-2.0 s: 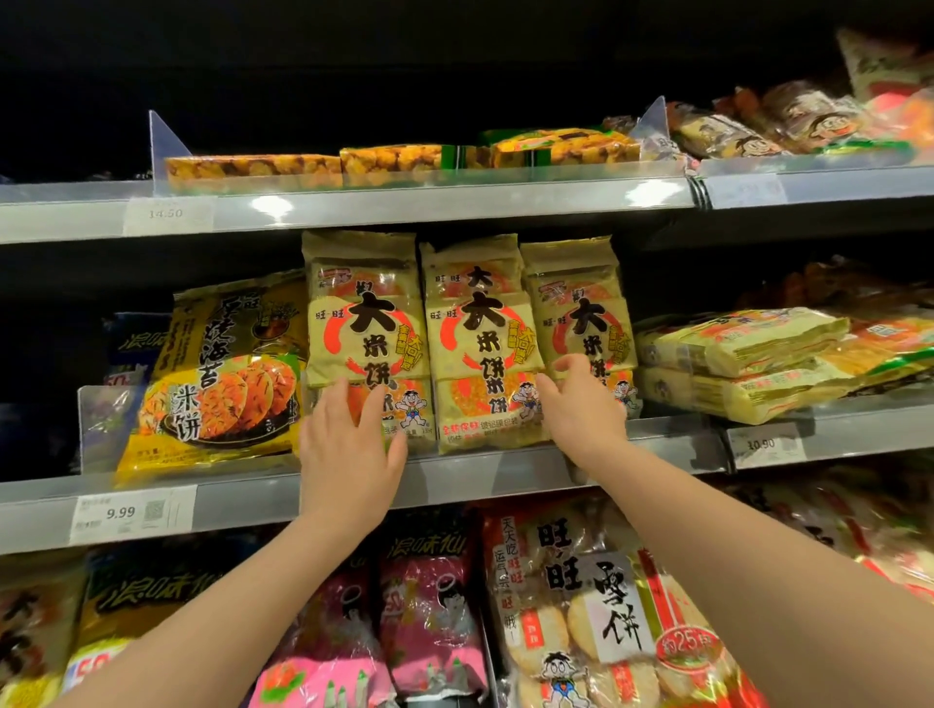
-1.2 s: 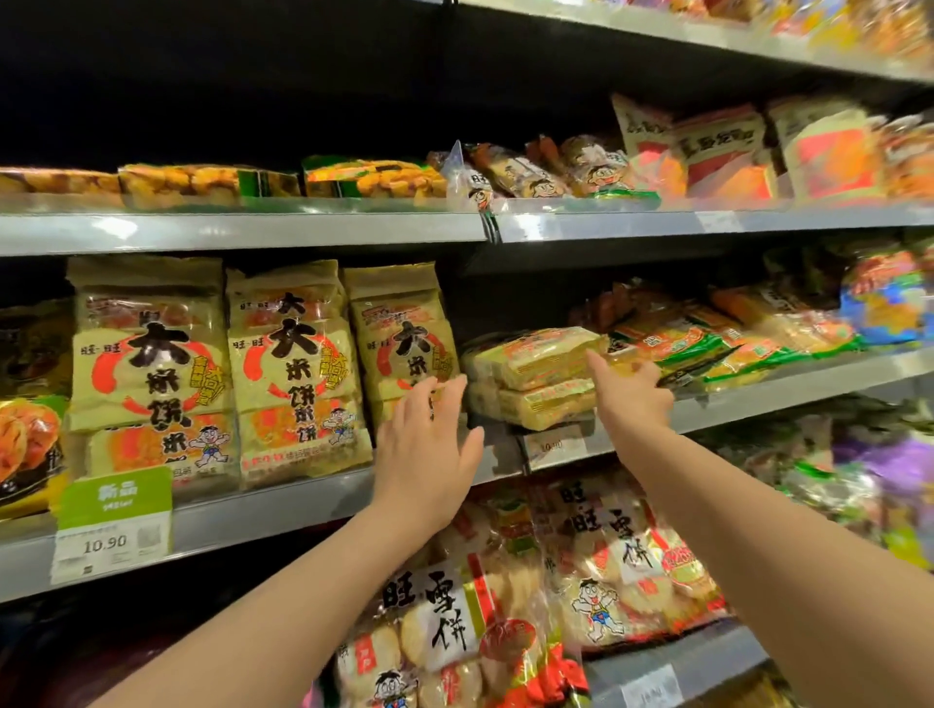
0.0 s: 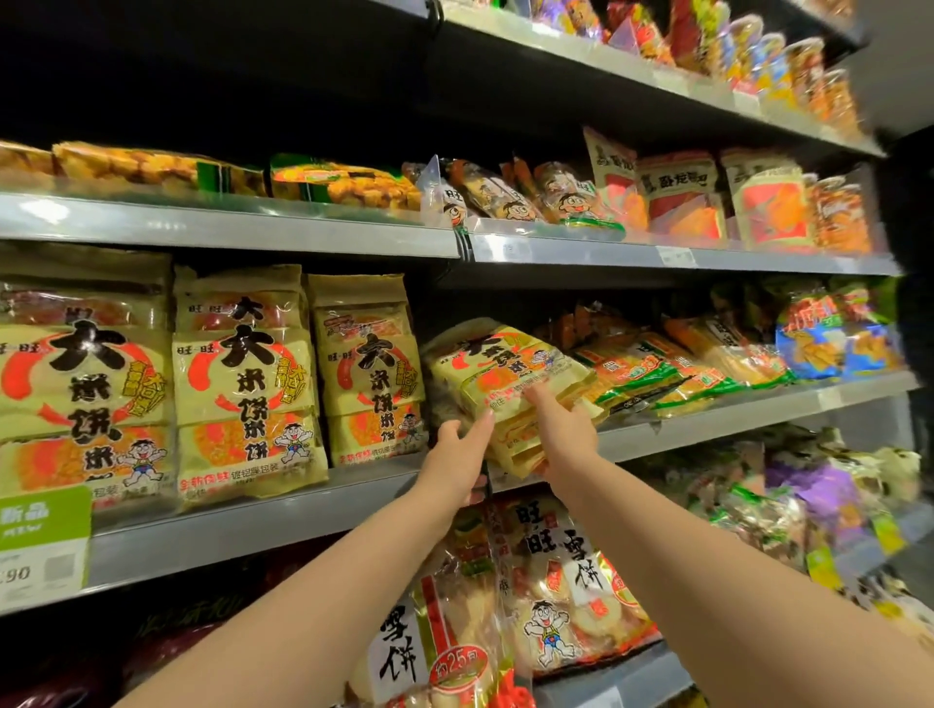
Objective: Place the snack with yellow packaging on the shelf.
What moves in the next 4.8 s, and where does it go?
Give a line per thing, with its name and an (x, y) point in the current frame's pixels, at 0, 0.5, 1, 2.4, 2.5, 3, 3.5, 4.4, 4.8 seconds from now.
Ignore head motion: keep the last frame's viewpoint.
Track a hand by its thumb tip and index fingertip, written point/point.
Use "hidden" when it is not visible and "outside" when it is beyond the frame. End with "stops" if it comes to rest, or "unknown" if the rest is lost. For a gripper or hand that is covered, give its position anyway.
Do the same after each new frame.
yellow rice cracker pack: (508, 372) (525, 385) (558, 413) (457, 379) (460, 381) (397, 379) (377, 361) hidden hidden
yellow rice cracker pack: (515, 439) (535, 478) (488, 431) (330, 394) (303, 402) (193, 388) (217, 389) (348, 388) (376, 359)
left hand: (490, 407)/(468, 419) (522, 422)/(489, 431) (571, 454)/(510, 433) (383, 439)/(374, 422) (353, 447)/(341, 438) (182, 459)/(153, 449) (192, 457)/(197, 429) (327, 444)/(319, 431) (355, 408)/(332, 360)
right hand: (524, 379)/(553, 399) (554, 427)/(583, 436) (613, 439)/(603, 457) (536, 447)/(513, 448) (526, 440)/(508, 447) (420, 414)/(424, 424) (390, 415)/(426, 399) (366, 497)/(406, 413) (420, 422)/(432, 376)

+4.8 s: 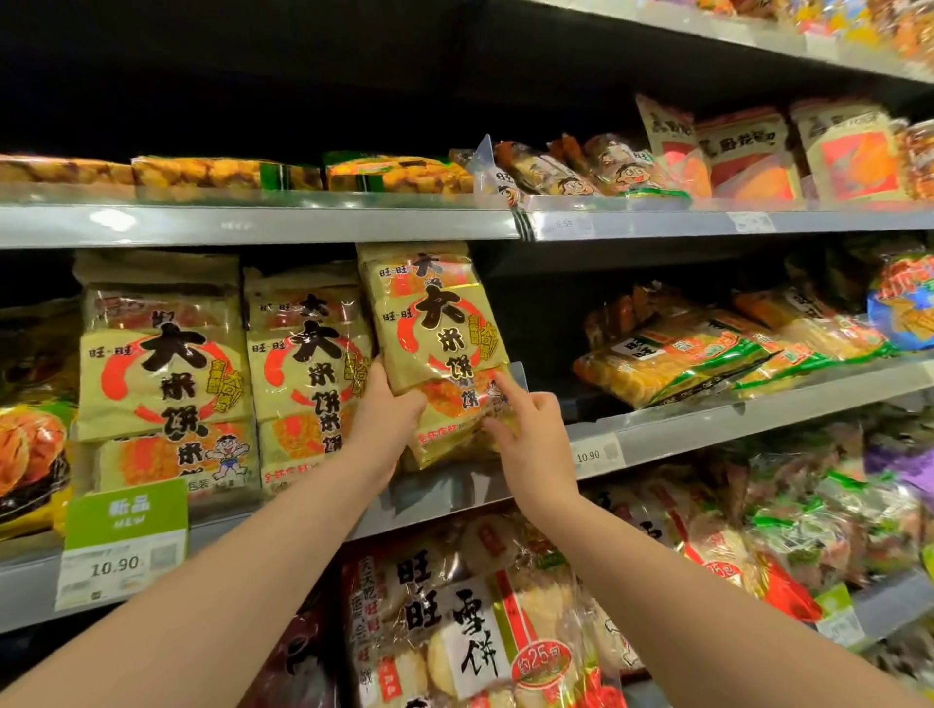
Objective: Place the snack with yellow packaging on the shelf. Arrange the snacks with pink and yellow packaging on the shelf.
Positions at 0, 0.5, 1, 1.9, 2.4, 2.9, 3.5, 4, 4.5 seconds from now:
left hand: (422, 398)/(395, 352) (459, 425)/(453, 359) (445, 420)/(462, 353) (436, 441)/(425, 363) (276, 575)/(281, 543) outside outside outside outside
right hand: (489, 409)/(497, 362) (480, 407)/(500, 366) (497, 410)/(511, 368) (470, 437)/(463, 387) (403, 568)/(405, 581) outside outside outside outside

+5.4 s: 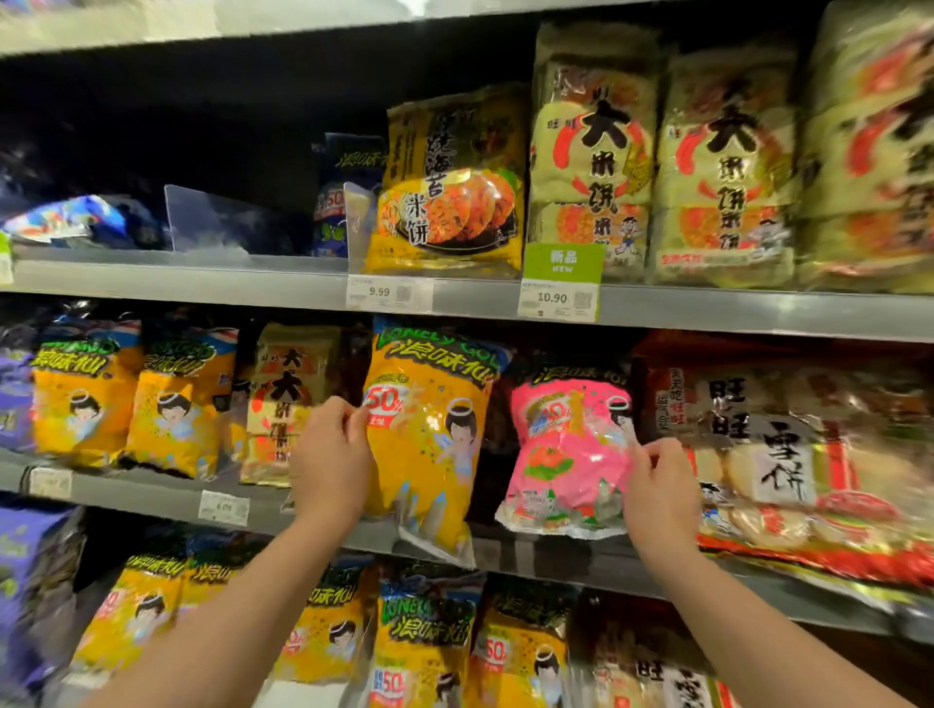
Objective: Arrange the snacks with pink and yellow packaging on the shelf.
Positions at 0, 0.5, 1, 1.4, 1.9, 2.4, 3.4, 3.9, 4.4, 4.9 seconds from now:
yellow Lonely God snack bag: (428, 435) (492, 421) (492, 441) (492, 441) (492, 441) (492, 441) (477, 442) (489, 444) (510, 524) outside
pink Lonely God snack bag: (569, 450) (617, 440) (519, 424) (405, 392) (393, 398) (390, 398) (378, 416) stops
left hand: (357, 403)/(356, 431) (447, 401)/(446, 419) (458, 408)/(473, 434) (399, 454)/(382, 379) (357, 453)/(346, 395) (386, 473)/(379, 407) (448, 472)/(432, 458) (482, 484)/(448, 460) (506, 494)/(493, 521) outside
right hand: (638, 434)/(633, 463) (698, 438)/(691, 462) (589, 426)/(583, 441) (454, 400)/(449, 412) (372, 458)/(388, 411) (389, 467)/(388, 421) (478, 458)/(539, 443) (487, 474)/(548, 450) (530, 534)/(570, 502) outside

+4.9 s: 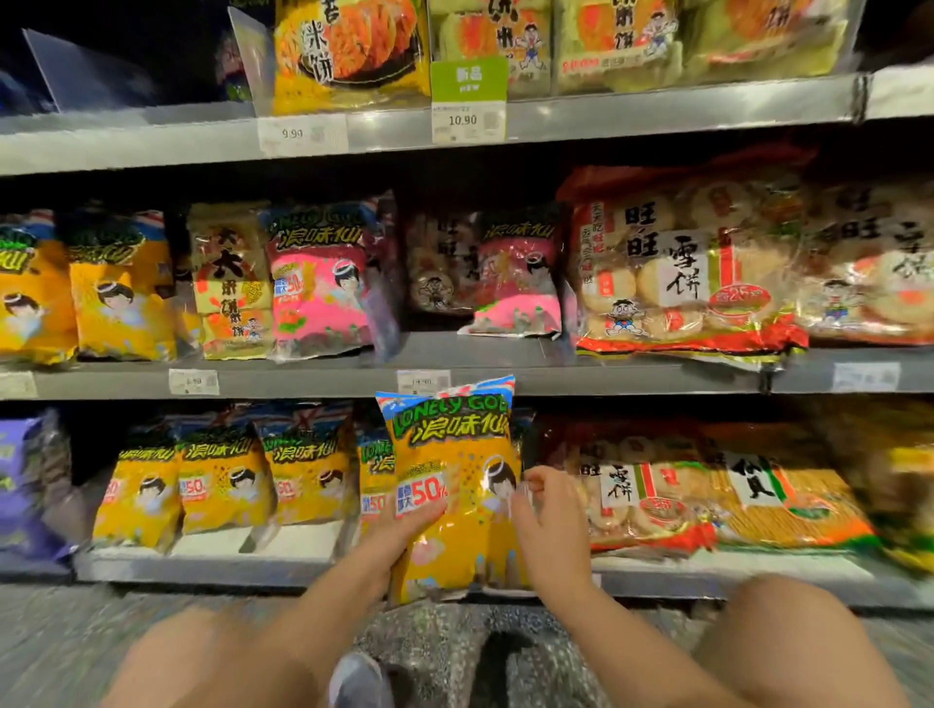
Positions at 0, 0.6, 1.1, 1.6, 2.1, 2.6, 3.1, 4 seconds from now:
yellow Lonely God snack bag: (455, 489) (468, 495) (486, 489) (481, 500) (483, 498) (489, 490) (481, 508) (481, 508)
left hand: (454, 500)/(433, 490) (471, 506)/(464, 496) (478, 507)/(451, 480) (472, 521)/(452, 498) (473, 516)/(453, 495) (462, 477)/(456, 473) (451, 355)/(457, 356) (488, 286)/(487, 304)
right hand: (512, 487)/(519, 475) (504, 503)/(507, 490) (503, 525)/(512, 500) (483, 531)/(503, 514) (492, 525)/(504, 511) (490, 494)/(501, 490) (485, 363)/(493, 376) (505, 302)/(549, 288)

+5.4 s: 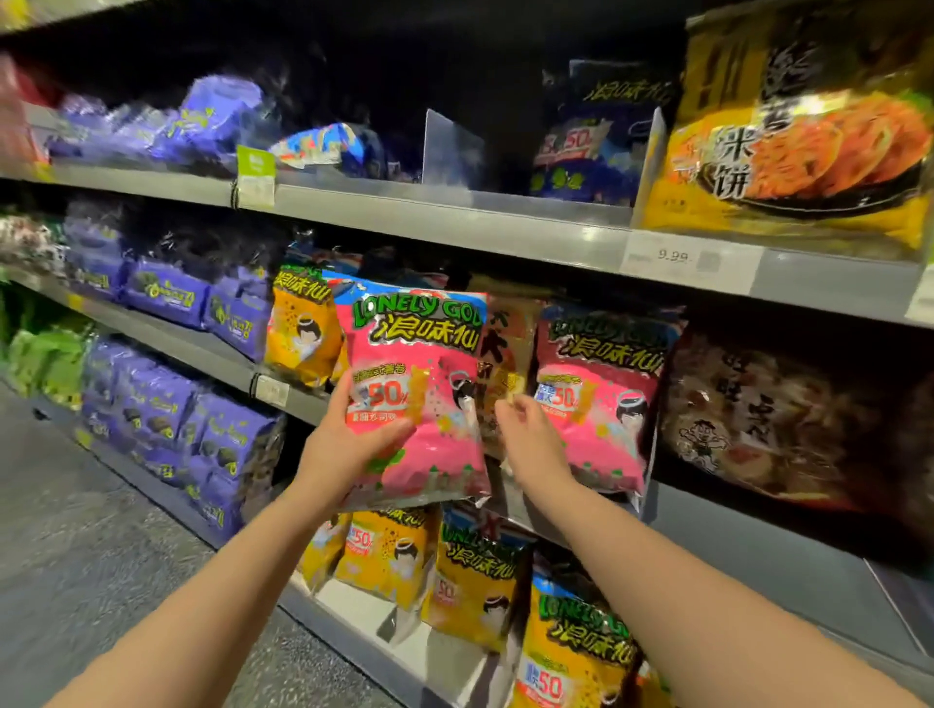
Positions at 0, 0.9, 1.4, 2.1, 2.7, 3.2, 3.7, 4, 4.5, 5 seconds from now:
pink Lonely God snack bag: (416, 391) (377, 378) (372, 387) (366, 387) (433, 377) (472, 351) (467, 363) (467, 365) (472, 363) (473, 359)
yellow rice cracker pack: (505, 358) (476, 360) (463, 349) (461, 345) (559, 382) (576, 395) (570, 397) (571, 400) (576, 407) (624, 456)
left hand: (418, 424)/(371, 378) (383, 410)/(335, 369) (378, 414)/(329, 371) (370, 421)/(318, 377) (438, 397)/(380, 354) (466, 370)/(441, 330) (446, 373)/(430, 362) (435, 368)/(438, 363) (430, 383)/(424, 375) (649, 572)/(567, 440)
right hand: (495, 397)/(505, 390) (476, 365)/(508, 348) (434, 385)/(484, 335) (463, 381)/(483, 337) (591, 424)/(601, 372) (608, 435)/(624, 392) (599, 441)/(616, 400) (600, 446)/(615, 407) (608, 456)/(629, 415) (707, 571)/(729, 500)

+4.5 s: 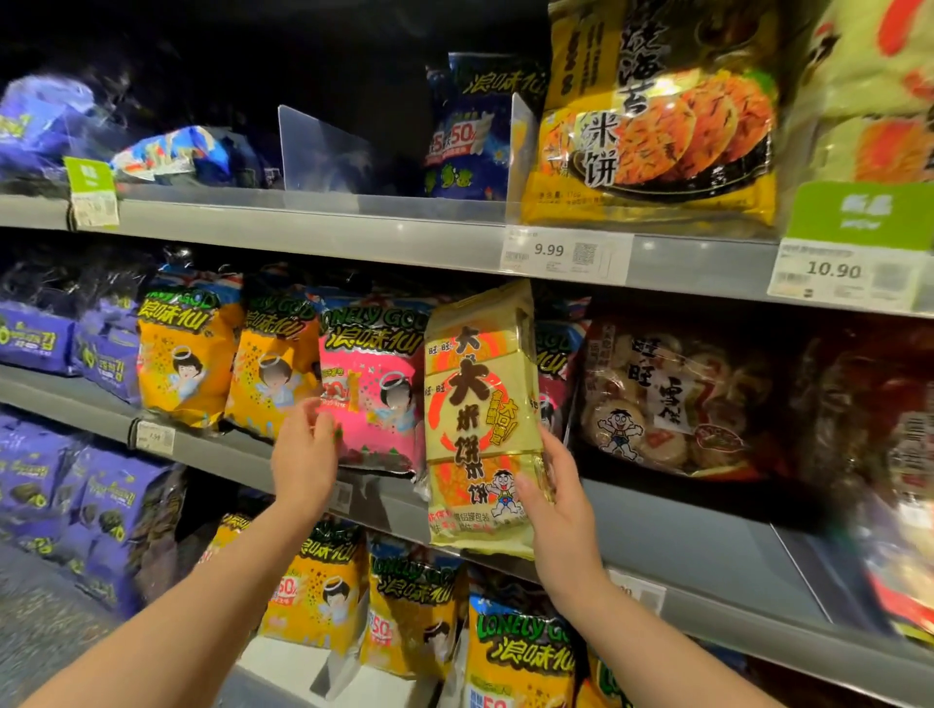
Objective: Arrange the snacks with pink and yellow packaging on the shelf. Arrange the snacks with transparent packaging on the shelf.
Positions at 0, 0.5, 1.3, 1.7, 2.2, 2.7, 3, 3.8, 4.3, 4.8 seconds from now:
yellow rice cracker pack: (482, 419) (515, 478) outside outside outside outside outside stops
clear and red snow cracker bag: (883, 467) (883, 467) (883, 467) (883, 467) (883, 467) (883, 467) (883, 467) outside outside outside
left hand: (324, 412)/(320, 402) (532, 626)/(445, 472) outside outside outside outside outside outside outside/(917, 504) outside
right hand: (514, 471)/(529, 425) (593, 614)/(608, 529) unknown

